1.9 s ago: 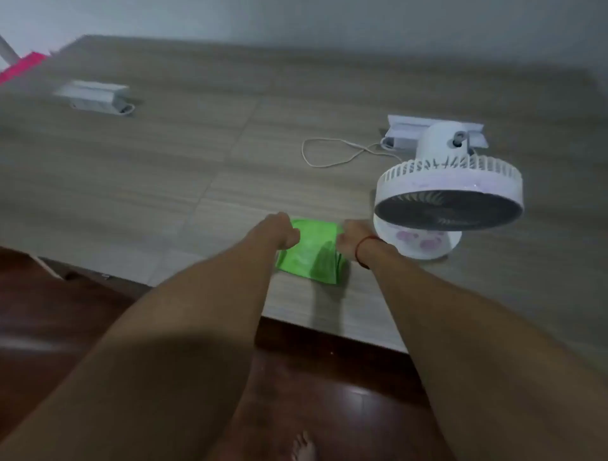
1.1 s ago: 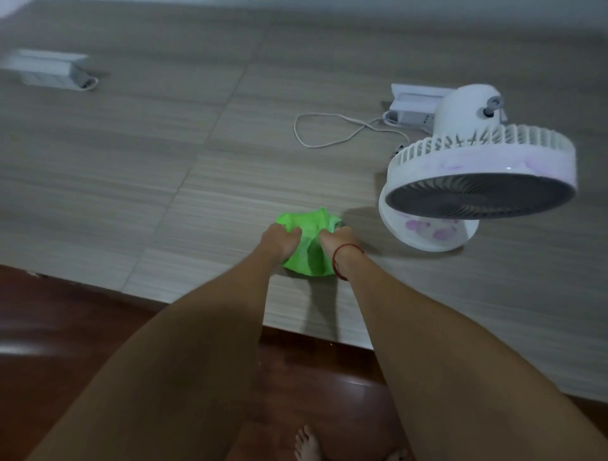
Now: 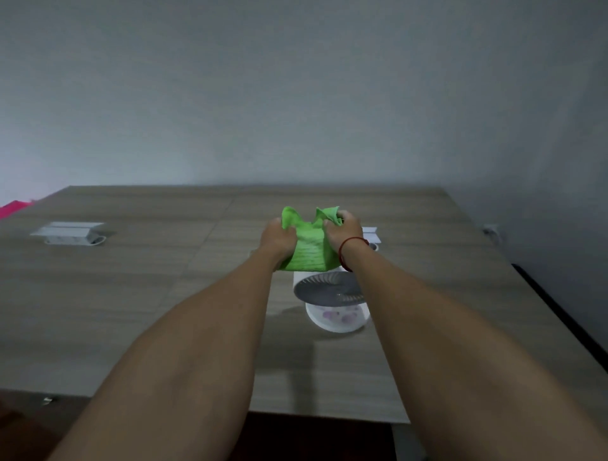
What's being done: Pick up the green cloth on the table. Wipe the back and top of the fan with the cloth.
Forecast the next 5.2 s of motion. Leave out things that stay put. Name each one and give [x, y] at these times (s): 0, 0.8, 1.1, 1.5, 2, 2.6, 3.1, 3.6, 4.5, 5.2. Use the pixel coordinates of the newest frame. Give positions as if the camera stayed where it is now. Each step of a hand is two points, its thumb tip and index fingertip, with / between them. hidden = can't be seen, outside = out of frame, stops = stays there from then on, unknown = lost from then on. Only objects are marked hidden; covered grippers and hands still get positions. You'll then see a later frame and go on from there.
green cloth: [311, 241] [353, 265] [350, 266] [355, 270] [348, 270] [361, 275] [355, 264] [371, 282] [359, 265] [347, 245]
left hand: [290, 227]/[292, 231] [318, 240]/[317, 246] [325, 248]/[327, 260] [323, 249]/[322, 268] [321, 248]/[311, 268] [319, 252]/[307, 261] [323, 248]/[306, 266] [316, 250]/[310, 264] [363, 242]/[340, 247] [331, 231]/[317, 229]
right hand: [325, 222]/[329, 217] [373, 254]/[390, 248] [345, 252]/[365, 241] [369, 253]/[366, 254] [354, 255]/[356, 243] [377, 255]/[368, 261] [369, 250]/[364, 252] [387, 264]/[374, 272] [375, 256]/[380, 265] [360, 231]/[362, 235]

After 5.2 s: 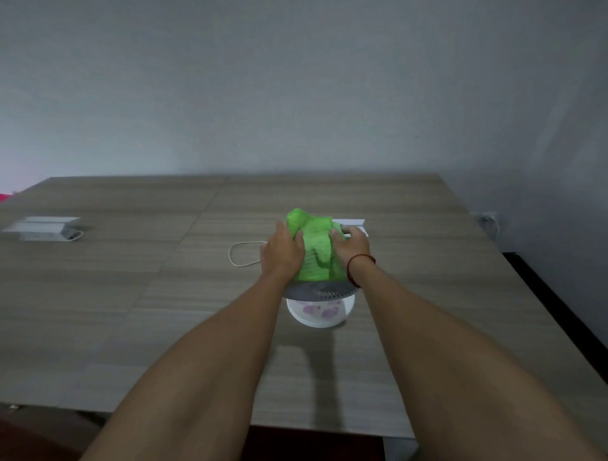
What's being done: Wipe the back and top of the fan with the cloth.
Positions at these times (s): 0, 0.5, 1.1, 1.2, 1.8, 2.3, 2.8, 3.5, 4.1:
green cloth: [316, 247] [308, 262] [302, 258] [300, 257] [307, 260] [286, 256] [283, 255] [288, 251] [278, 289]
left hand: [299, 231]/[285, 229] [316, 245]/[302, 227] [299, 246]/[294, 251] [293, 245]/[290, 257] [315, 256]/[312, 241] [286, 251]/[282, 247] [274, 241]/[279, 246] [283, 244]/[280, 235] [269, 263]/[285, 275]
right hand: [332, 230]/[337, 234] [337, 249]/[337, 250] [335, 250]/[333, 254] [334, 250]/[333, 252] [339, 253]/[338, 258] [342, 252]/[338, 256] [316, 243]/[338, 242] [321, 239]/[339, 244] [331, 239]/[338, 241]

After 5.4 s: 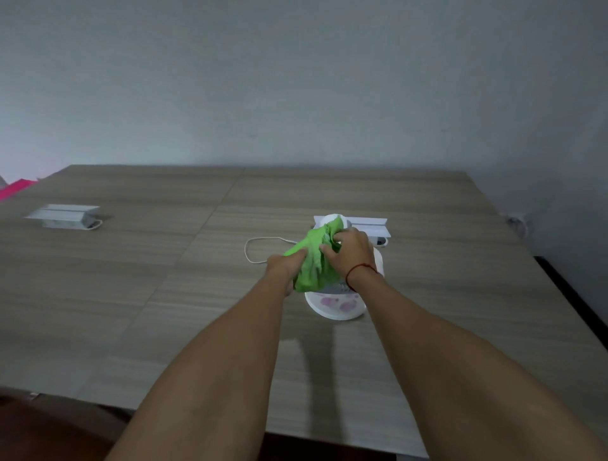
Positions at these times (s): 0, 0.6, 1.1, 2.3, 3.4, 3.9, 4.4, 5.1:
green cloth: [315, 256] [323, 239] [346, 256] [349, 253] [363, 247] [372, 274] [343, 249] [339, 257]
left hand: [314, 249]/[300, 262] [316, 229]/[308, 226] [310, 235]/[297, 227] [305, 240]/[312, 246] [309, 240]/[315, 246] [305, 236]/[305, 236] [309, 237]/[310, 240] [330, 245]/[322, 253]
right hand: [323, 245]/[336, 256] [346, 231]/[346, 227] [376, 248]/[393, 238] [330, 241]/[334, 229] [368, 238]/[358, 244] [378, 257]/[363, 260] [332, 231]/[332, 219] [350, 254]/[358, 253]

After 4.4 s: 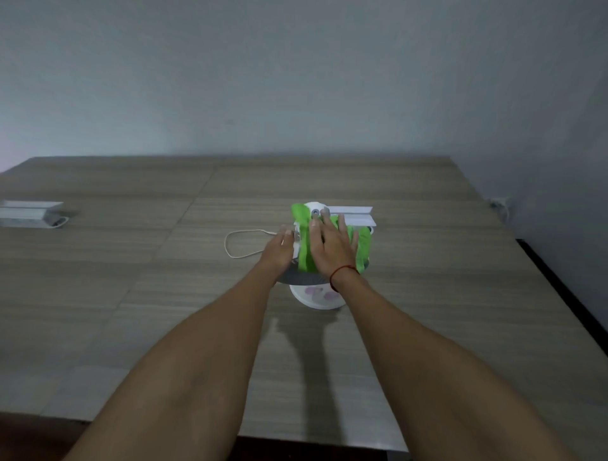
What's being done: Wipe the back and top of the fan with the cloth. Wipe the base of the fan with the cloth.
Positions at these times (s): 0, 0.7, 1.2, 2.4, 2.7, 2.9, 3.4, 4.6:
green cloth: [328, 241] [323, 251] [322, 263] [312, 357] [312, 360] [312, 360] [312, 360] [319, 390]
white desk fan: [312, 270] [312, 270] [312, 270] [312, 270] [312, 270] [312, 270] [317, 290] [324, 326]
left hand: [291, 230]/[292, 232] [313, 238]/[305, 247] [309, 256]/[307, 259] [295, 347]/[280, 338] [287, 329]/[275, 330] [286, 303]/[283, 303] [293, 292]/[284, 277] [308, 389]/[297, 378]
right hand: [315, 223]/[315, 210] [335, 247]/[343, 245] [329, 256]/[340, 265] [321, 344]/[332, 335] [343, 329]/[353, 318] [355, 303]/[356, 297] [353, 292]/[354, 286] [326, 391]/[338, 401]

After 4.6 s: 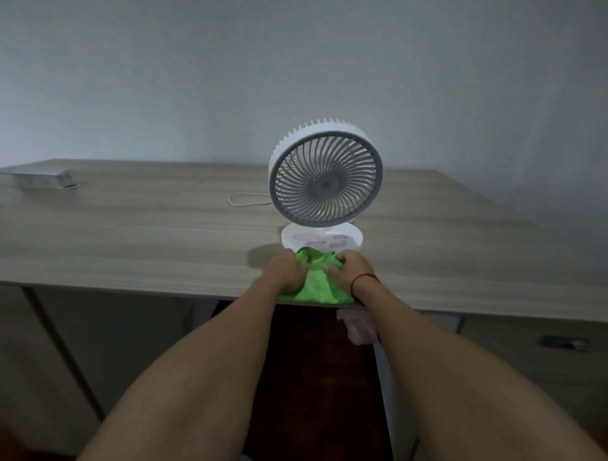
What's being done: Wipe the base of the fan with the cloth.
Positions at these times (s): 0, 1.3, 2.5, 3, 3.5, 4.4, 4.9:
green cloth: [317, 278] [333, 261] [358, 254] [340, 257] [346, 252] [343, 251] [356, 253]
left hand: [306, 263]/[295, 265] [291, 240]/[276, 246] [292, 242]/[277, 245] [292, 241]/[277, 246] [292, 242]/[278, 247] [292, 240]/[279, 246] [295, 243]/[283, 247]
right hand: [325, 268]/[337, 270] [318, 254]/[316, 242] [334, 239]/[335, 239] [324, 252]/[333, 234] [330, 236]/[333, 236] [325, 238]/[322, 236] [351, 237]/[350, 235]

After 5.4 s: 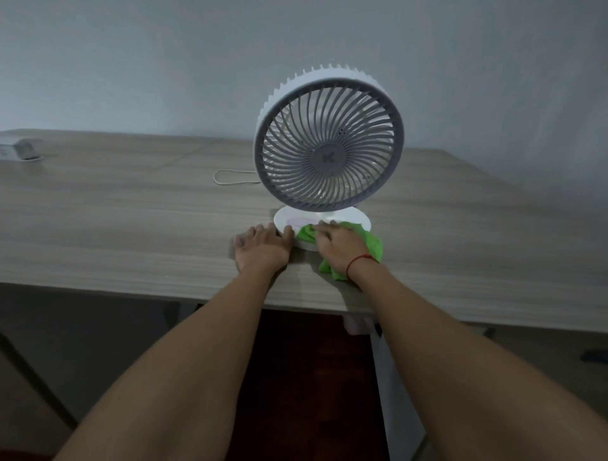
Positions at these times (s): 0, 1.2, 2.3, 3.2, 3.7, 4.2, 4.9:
green cloth: [344, 249] [340, 252] [329, 252] [340, 254] [325, 247] [321, 243] [307, 238]
left hand: [287, 226]/[272, 232] [331, 234]/[314, 255] [317, 230]/[303, 234] [324, 237]/[312, 236] [288, 230]/[274, 217] [339, 239]/[327, 219] [321, 232]/[312, 218]
right hand: [318, 233]/[313, 226] [363, 238]/[387, 248] [344, 235]/[360, 237] [350, 239]/[374, 233] [365, 227]/[363, 223] [365, 237]/[357, 231] [344, 230]/[348, 220]

